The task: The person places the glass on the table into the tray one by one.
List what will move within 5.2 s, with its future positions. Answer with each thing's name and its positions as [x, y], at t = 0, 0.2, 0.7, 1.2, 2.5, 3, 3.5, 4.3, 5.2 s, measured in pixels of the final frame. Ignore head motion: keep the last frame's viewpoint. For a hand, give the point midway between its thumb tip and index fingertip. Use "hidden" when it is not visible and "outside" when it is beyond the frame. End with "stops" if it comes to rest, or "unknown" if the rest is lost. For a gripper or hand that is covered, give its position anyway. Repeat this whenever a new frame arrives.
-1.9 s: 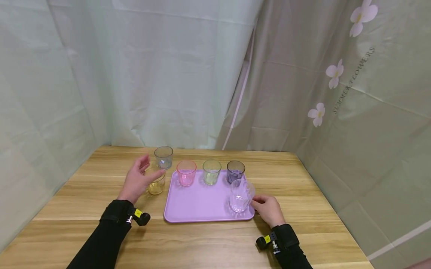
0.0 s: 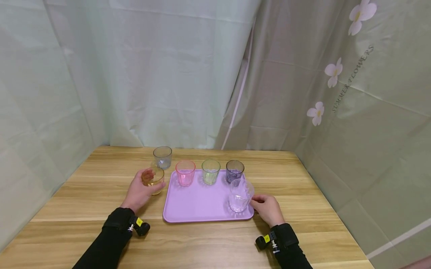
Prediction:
yellow glass: [154, 180] [154, 179] [154, 176] [155, 171] [160, 161] [167, 158] [176, 159] [187, 160] [204, 170]
left hand: [149, 176] [149, 175] [150, 171] [152, 166] [158, 155] [165, 154] [173, 155] [185, 157] [201, 168]

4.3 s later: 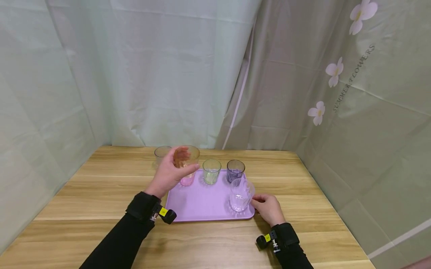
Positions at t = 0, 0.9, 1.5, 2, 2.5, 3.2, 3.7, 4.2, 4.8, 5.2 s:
yellow glass: [188, 160] [205, 170] [211, 180] [212, 187] [212, 192] [213, 195] stops
left hand: [185, 157] [202, 167] [209, 178] [209, 187] [210, 192] [210, 195] [208, 192] [206, 190] [200, 182] [197, 178]

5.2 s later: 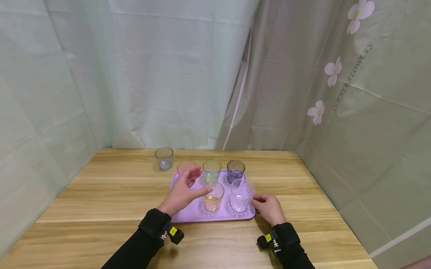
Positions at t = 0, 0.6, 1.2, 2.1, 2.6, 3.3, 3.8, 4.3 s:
left hand: [197, 179] [192, 174] [181, 167] [165, 158] [158, 153] [154, 147] [154, 144] [152, 143]

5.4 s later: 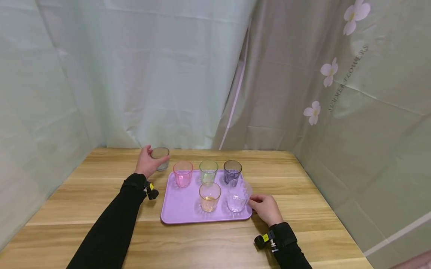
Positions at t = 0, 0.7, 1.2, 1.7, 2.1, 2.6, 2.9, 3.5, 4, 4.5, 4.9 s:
pale blue-gray glass: [161, 158] [161, 159] [160, 157] [157, 152] [158, 149] [162, 145] [165, 144] [170, 145] [173, 148] [175, 152] [177, 156]
left hand: [151, 151] [153, 155] [152, 154] [150, 149] [150, 145] [156, 141] [158, 139] [165, 140] [167, 144] [170, 148] [172, 153]

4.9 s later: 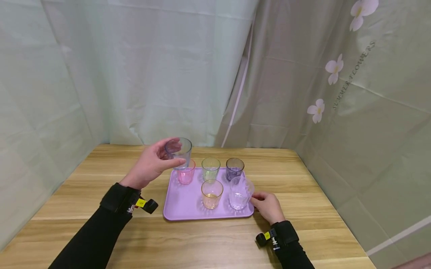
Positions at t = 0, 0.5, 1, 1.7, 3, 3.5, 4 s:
pale blue-gray glass: [179, 153] [181, 160] [181, 168] [181, 179] [183, 193] stops
left hand: [174, 151] [176, 158] [175, 166] [176, 177] [178, 190] stops

